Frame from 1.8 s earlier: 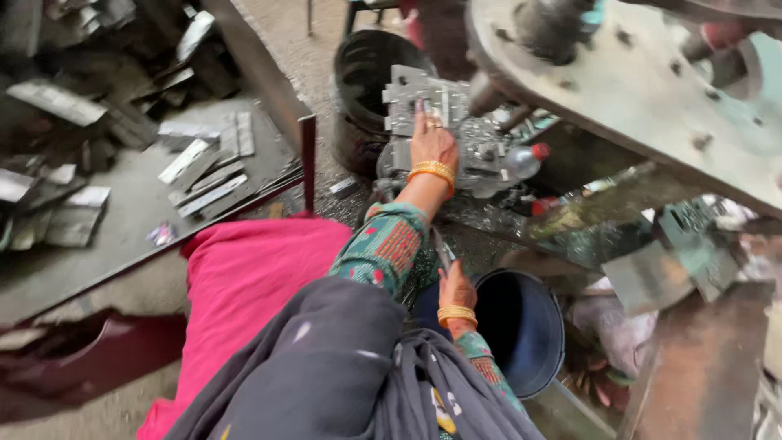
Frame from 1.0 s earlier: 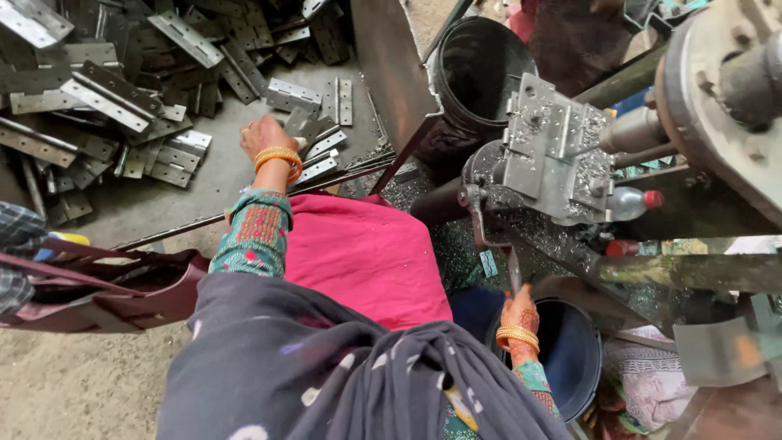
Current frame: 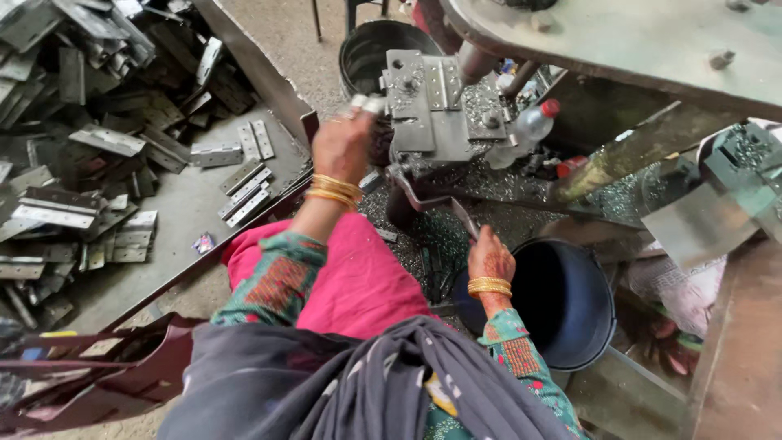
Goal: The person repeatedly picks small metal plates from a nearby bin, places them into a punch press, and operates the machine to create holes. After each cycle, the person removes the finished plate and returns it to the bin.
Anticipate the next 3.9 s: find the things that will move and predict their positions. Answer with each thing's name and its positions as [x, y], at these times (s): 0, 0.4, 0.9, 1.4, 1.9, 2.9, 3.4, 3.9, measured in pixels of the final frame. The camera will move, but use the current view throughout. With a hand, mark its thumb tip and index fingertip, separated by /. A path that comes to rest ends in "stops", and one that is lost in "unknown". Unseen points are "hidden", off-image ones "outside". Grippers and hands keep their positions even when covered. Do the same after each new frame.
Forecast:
steel hinge: [442, 84] [442, 84] [442, 84] [442, 84] [442, 84] [441, 64] hidden hidden
steel hinge: [373, 128] [438, 84] [445, 111] [451, 135] [449, 115] [442, 107] [443, 79] [443, 127]
left hand: [365, 132]/[370, 122] [410, 123]/[421, 110] [323, 128]/[332, 116] [455, 167]/[458, 146] [456, 143]/[445, 142] [449, 131]/[445, 126] [443, 119]/[439, 113] [442, 157]/[439, 139]
right hand: [475, 243]/[485, 237] [476, 239]/[488, 235] [473, 242]/[485, 236] [472, 242]/[484, 233] [478, 241]/[484, 236] [473, 248]/[482, 242] [477, 243]/[489, 240] [479, 228]/[493, 217]

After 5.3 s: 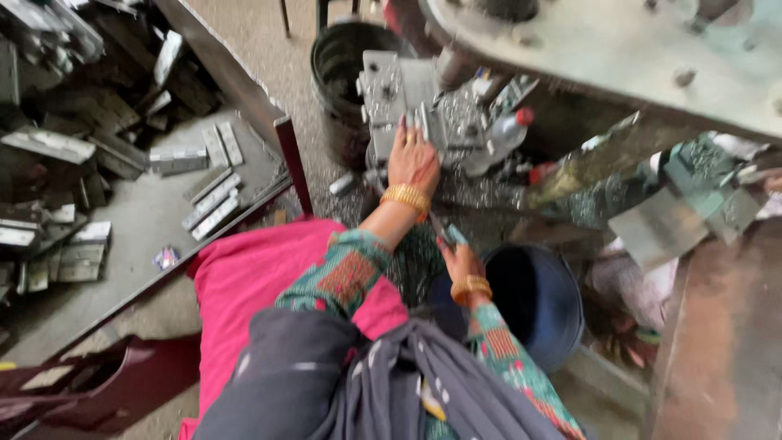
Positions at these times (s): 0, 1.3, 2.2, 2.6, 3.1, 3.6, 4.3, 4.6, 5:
bent metal lever handle: [439, 229] [448, 232] [465, 215] [465, 215] [466, 210] [459, 209] [449, 231] [455, 222] [453, 222]
steel hinge: [423, 126] [424, 110] [428, 93] [428, 93] [428, 93] [428, 93] [428, 93] [430, 67] [424, 62]
steel hinge: [216, 216] [216, 216] [227, 214] [249, 188] [449, 168] [435, 132] [435, 119] [434, 110] [430, 103]
left hand: [438, 152]/[429, 140] [426, 138]/[423, 131] [234, 229]/[200, 214] [257, 198]/[247, 191] [449, 183]/[442, 174] [437, 148]/[427, 153] [436, 136]/[432, 123] [433, 138]/[427, 126] [427, 134]/[424, 131]
right hand: [444, 241]/[456, 245] [453, 237]/[466, 258] [491, 197]/[499, 195] [491, 192]/[502, 194] [470, 200]/[483, 204] [468, 209]/[486, 212] [459, 229]/[469, 251] [467, 228]/[470, 252] [466, 232]/[471, 258]

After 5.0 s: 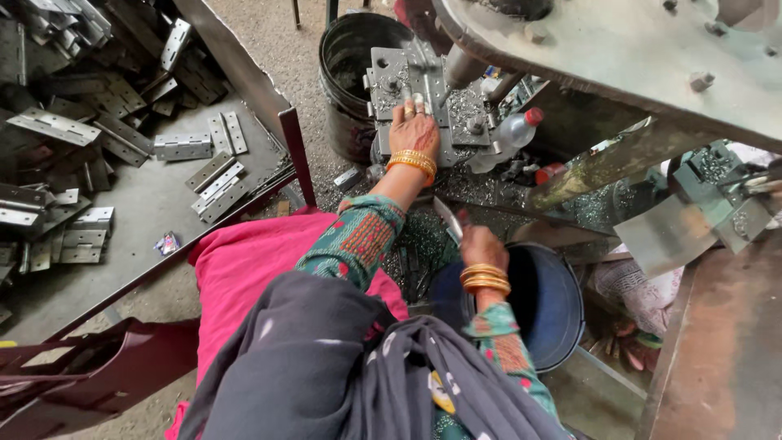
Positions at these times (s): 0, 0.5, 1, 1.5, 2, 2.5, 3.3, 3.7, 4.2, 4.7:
bent metal lever handle: [447, 218] [437, 234] [463, 216] [460, 213] [452, 220] [445, 226] [443, 226] [438, 229] [449, 222] [449, 222]
steel hinge: [426, 95] [423, 90] [459, 176] [438, 146] [441, 118] [434, 120] [433, 98] [418, 90] stops
steel hinge: [210, 172] [210, 172] [210, 172] [210, 172] [210, 172] [210, 172] [210, 172] [210, 172] [219, 168] [259, 194]
left hand: [424, 128]/[420, 125] [423, 118]/[419, 107] [442, 179]/[443, 172] [433, 170]/[429, 162] [441, 146]/[433, 131] [439, 140]/[434, 121] [430, 129]/[426, 117] [424, 117]/[416, 102] [230, 186]/[196, 165] [266, 193]/[259, 186]
right hand: [460, 227]/[464, 254] [446, 236]/[455, 257] [498, 198]/[504, 194] [474, 196]/[484, 205] [456, 230]/[466, 252] [461, 227]/[462, 253] [449, 235]/[457, 248] [440, 237]/[444, 260] [497, 208]/[500, 204] [488, 203]/[492, 203]

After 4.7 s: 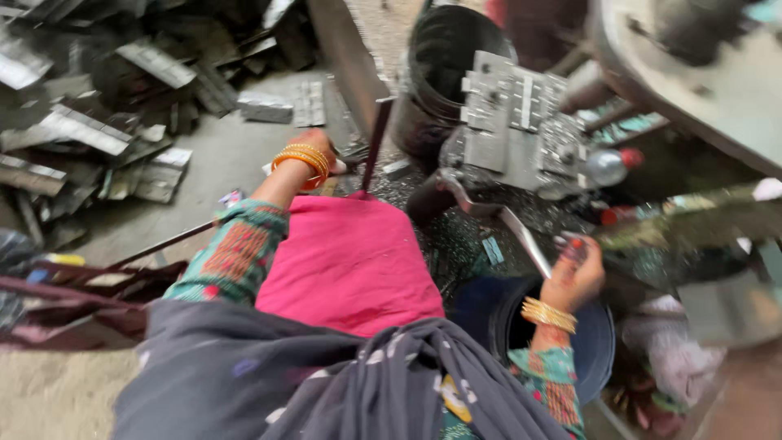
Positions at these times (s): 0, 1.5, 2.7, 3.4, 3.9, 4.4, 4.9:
bent metal lever handle: [525, 241] [508, 240] [535, 245] [506, 245] [497, 245] [497, 244] [507, 236]
steel hinge: [527, 100] [529, 69] hidden hidden hidden hidden hidden
steel hinge: [330, 165] [526, 115] [562, 137] [530, 131] [526, 140] [521, 127] [527, 101]
left hand: [337, 165]/[331, 156] [509, 141]/[507, 130] [552, 154]/[551, 146] [524, 161]/[511, 162] [522, 166]/[513, 160] [512, 153]/[505, 154] [514, 135]/[508, 118]
right hand: [572, 235]/[571, 234] [519, 260]/[517, 270] [572, 231]/[567, 236] [517, 248]/[520, 262] [508, 255]/[505, 278] [515, 256]/[511, 272] [519, 258]/[516, 272]

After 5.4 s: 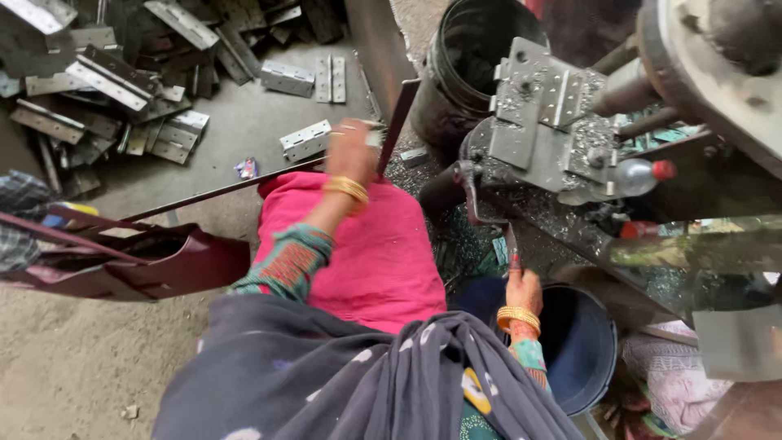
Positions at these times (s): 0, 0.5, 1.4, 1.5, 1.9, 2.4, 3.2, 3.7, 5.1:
steel hinge: [561, 98] [561, 98] [561, 98] [561, 98] [561, 98] [561, 98] [561, 98] [569, 78] hidden
steel hinge: [305, 137] [316, 139] [297, 140] [301, 132] [291, 127] [544, 150] [551, 140] [555, 129] [559, 121]
left hand: [371, 146]/[371, 129] [311, 149]/[299, 127] [291, 141]/[273, 128] [308, 151]/[282, 143] [293, 129]/[280, 117] [524, 171]/[520, 164] [545, 161]/[543, 144] [543, 157]/[539, 144] [538, 156]/[535, 140]
right hand: [519, 261]/[512, 279] [512, 261]/[509, 283] [517, 264]/[518, 275] [516, 262]/[517, 275] [515, 263]/[515, 279] [526, 266]/[528, 276] [530, 256]/[521, 280] [537, 262]/[525, 282] [534, 261]/[529, 284]

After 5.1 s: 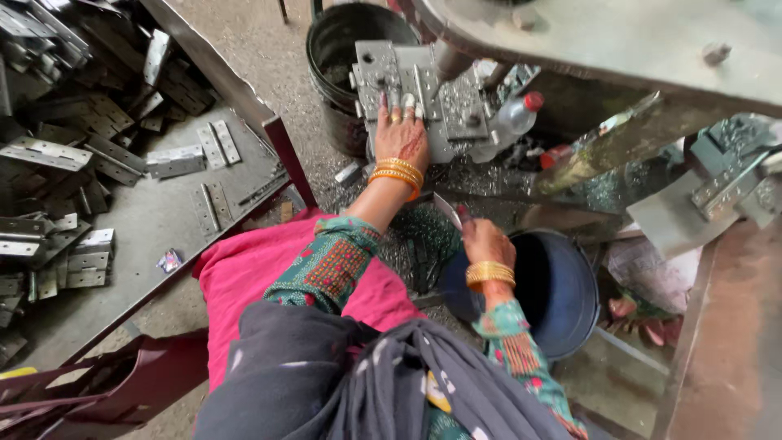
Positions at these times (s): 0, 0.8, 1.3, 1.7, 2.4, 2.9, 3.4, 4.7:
bent metal lever handle: [448, 213] [449, 209] [444, 211] [439, 219] [439, 210] [437, 219] [437, 226] [453, 223]
steel hinge: [418, 93] [460, 113] [414, 124] [420, 116] [411, 85] [412, 75] [420, 76] [438, 86]
left hand: [418, 130]/[411, 117] [451, 131]/[448, 122] [427, 146]/[417, 136] [428, 142]/[418, 128] [419, 114]/[409, 98] [419, 100]/[409, 79] [417, 107]/[410, 88] [179, 192]/[155, 166]
right hand: [461, 224]/[471, 245] [461, 199]/[468, 211] [459, 209]/[469, 210] [445, 230]/[455, 248] [453, 223]/[465, 243] [444, 226]/[461, 242] [442, 228]/[457, 249] [454, 234]/[467, 252]

